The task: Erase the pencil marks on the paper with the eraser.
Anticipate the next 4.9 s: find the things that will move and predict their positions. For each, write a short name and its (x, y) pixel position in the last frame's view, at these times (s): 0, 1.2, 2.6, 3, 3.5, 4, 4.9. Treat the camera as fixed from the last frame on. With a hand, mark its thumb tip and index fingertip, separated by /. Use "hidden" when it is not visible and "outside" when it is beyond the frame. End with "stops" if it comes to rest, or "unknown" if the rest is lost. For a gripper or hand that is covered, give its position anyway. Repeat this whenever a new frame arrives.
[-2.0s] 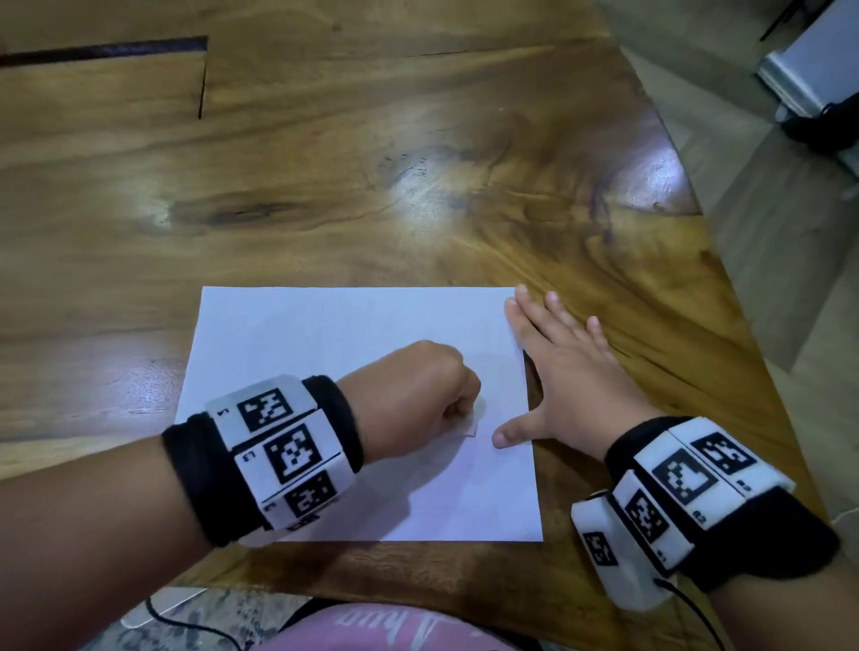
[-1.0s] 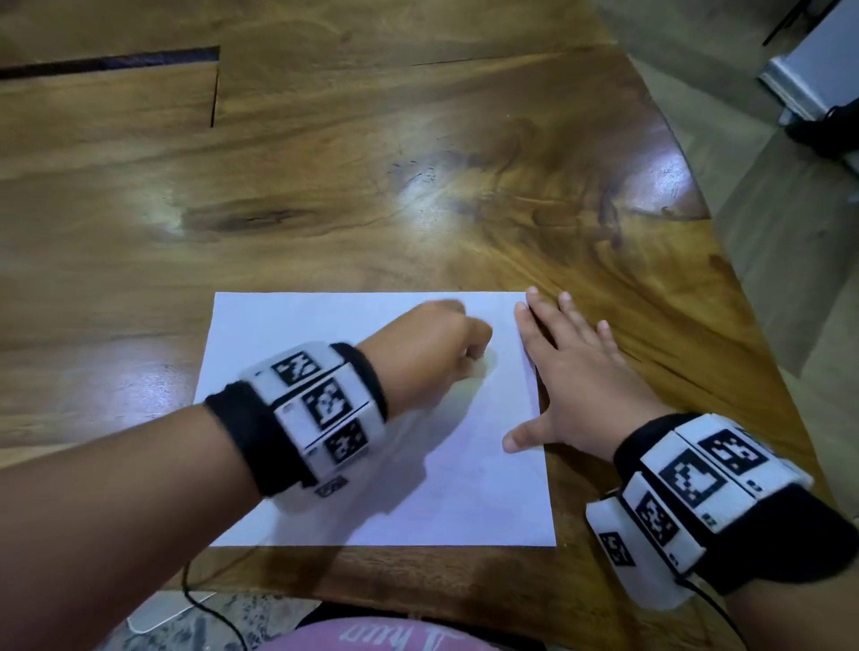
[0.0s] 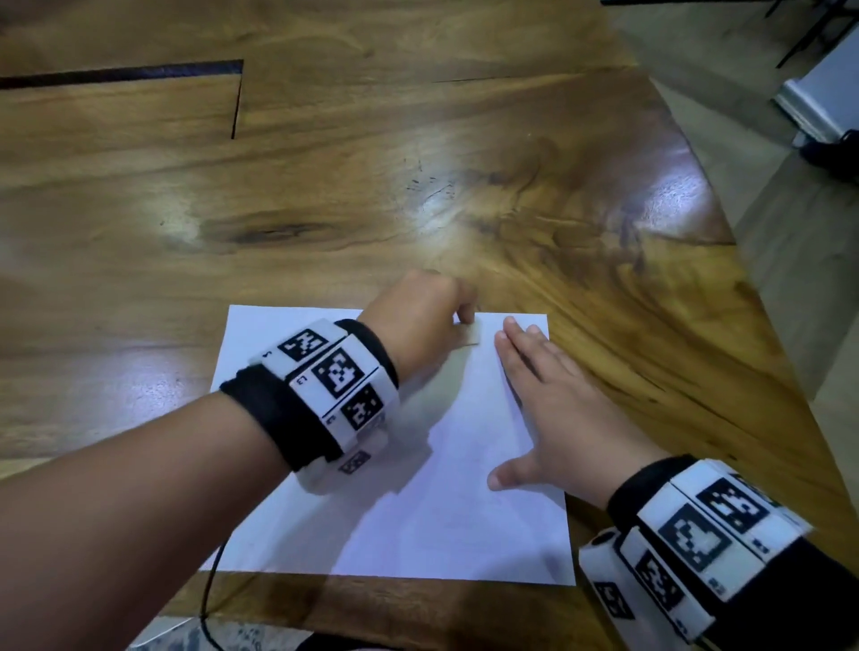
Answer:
small white eraser: (467, 334) (432, 472) (448, 463) (469, 481) (498, 476) (479, 422) (428, 488)
left hand: (474, 325)/(471, 317) (426, 461)/(418, 460) (455, 451)/(454, 446) (463, 476)/(463, 476) (492, 454)/(496, 462) (478, 417)/(479, 415) (426, 475)/(423, 476)
right hand: (476, 481)/(497, 322) (480, 482)/(495, 325) (510, 493)/(510, 333) stops

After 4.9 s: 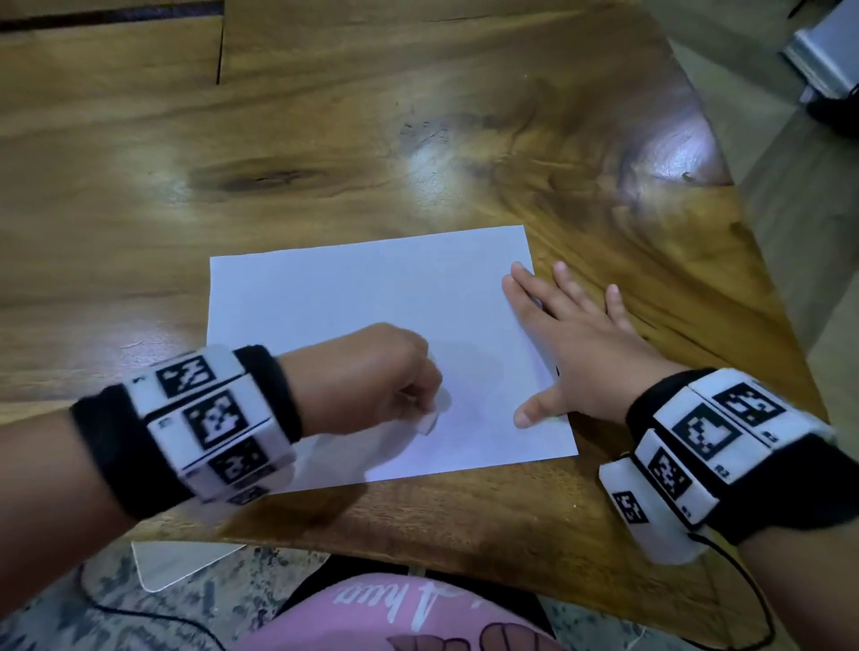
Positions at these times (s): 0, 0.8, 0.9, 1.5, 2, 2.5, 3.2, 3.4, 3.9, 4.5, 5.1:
small white eraser: (425, 421) (456, 389) (429, 436) (433, 442) (436, 414) (498, 392) (487, 420) (494, 437) (456, 449) (434, 447) (423, 442)
left hand: (423, 410)/(421, 410) (465, 388)/(447, 390) (435, 434)/(428, 439) (437, 419)/(438, 425) (426, 412)/(425, 417) (493, 382)/(483, 387) (481, 407)/(486, 412) (492, 419)/(478, 425) (451, 433)/(456, 443) (427, 435)/(439, 444) (414, 426)/(427, 429)
right hand: (506, 429)/(504, 275) (506, 427)/(506, 274) (507, 428)/(505, 276) (506, 426)/(504, 276) (514, 449)/(498, 286) (520, 461)/(496, 292) stops

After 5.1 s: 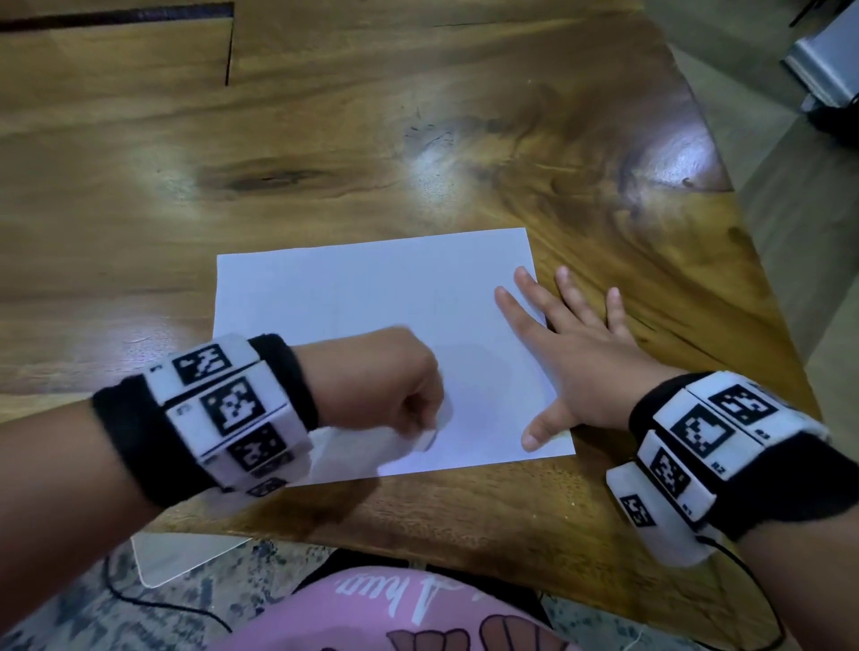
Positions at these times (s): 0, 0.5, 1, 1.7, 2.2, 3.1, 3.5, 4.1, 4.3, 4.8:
small white eraser: (424, 439) (457, 406) (433, 421) (511, 397) (498, 406) (510, 422) (492, 382) (483, 349) (430, 401) (408, 412)
left hand: (416, 423)/(429, 426) (453, 399)/(458, 401) (432, 407)/(438, 414) (513, 392)/(512, 396) (499, 400)/(491, 402) (506, 410)/(512, 414) (491, 375)/(494, 376) (484, 344)/(488, 338) (418, 388)/(429, 395) (398, 397)/(413, 404)

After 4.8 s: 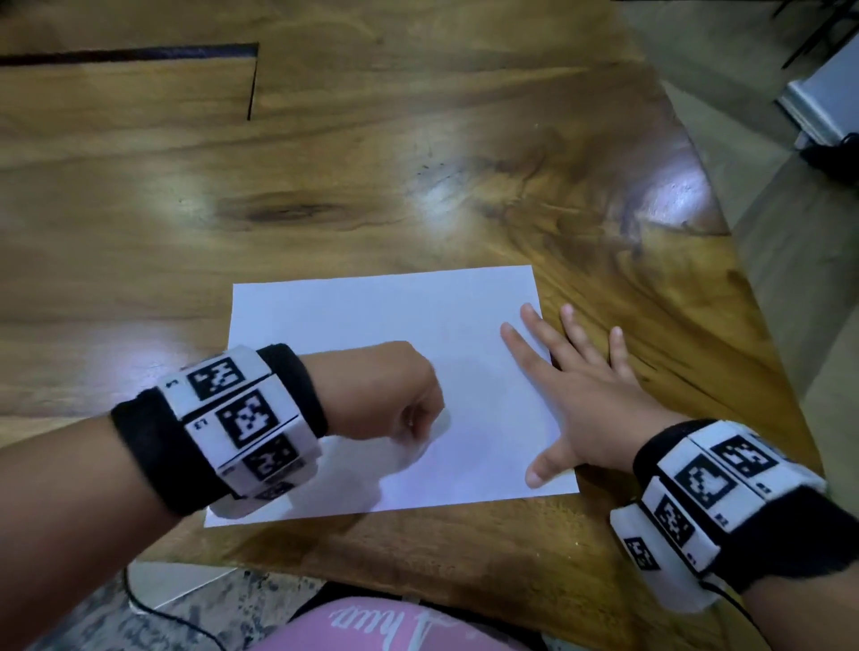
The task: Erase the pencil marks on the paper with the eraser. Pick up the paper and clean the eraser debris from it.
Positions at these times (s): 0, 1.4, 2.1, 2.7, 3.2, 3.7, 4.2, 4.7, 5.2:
small white eraser: (415, 446) (409, 206) (409, 206) (409, 206) (409, 206) (409, 206) (409, 206) hidden hidden
white sheet of paper: (387, 336) (387, 397) (374, 433) (357, 449) (312, 471) (254, 492) (92, 594) outside outside
left hand: (405, 430)/(420, 437) (272, 467)/(255, 387) (243, 549)/(249, 441) (229, 570)/(189, 638) (172, 642)/(193, 572) outside/(145, 612) outside outside outside
right hand: (524, 498)/(505, 326) (526, 367)/(560, 342) (486, 408)/(537, 357) (451, 425)/(484, 346) (444, 439)/(465, 338) (420, 404)/(409, 313) (285, 428)/(208, 359) (86, 554)/outside (89, 590)/(50, 603)

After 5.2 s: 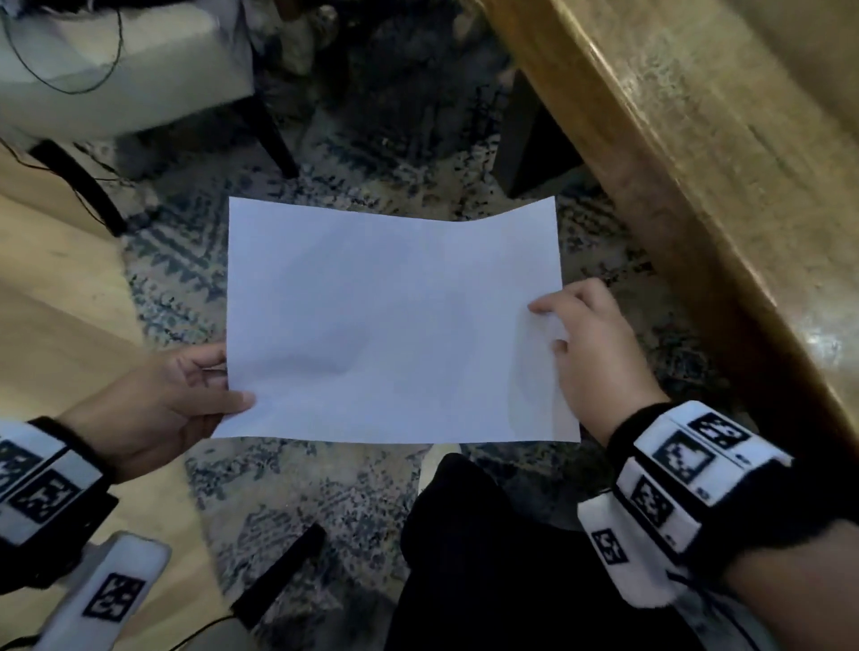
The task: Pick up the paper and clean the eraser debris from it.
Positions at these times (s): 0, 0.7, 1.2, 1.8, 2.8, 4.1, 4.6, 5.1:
white sheet of paper: (396, 329) (401, 348) (417, 351) (423, 328) (421, 337) (422, 342) (415, 331) (417, 331)
left hand: (251, 413)/(285, 352) (328, 384)/(347, 365) (370, 386)/(386, 366) (406, 375)/(417, 352) (400, 383)/(416, 341) (388, 384)/(414, 343) (389, 372)/(415, 340) (398, 365)/(417, 338)
right hand: (569, 337)/(534, 304) (502, 351)/(482, 332) (496, 351)/(485, 333) (407, 355)/(405, 326) (453, 367)/(455, 345) (451, 333)/(460, 308) (436, 341)/(437, 310) (430, 358)/(428, 328)

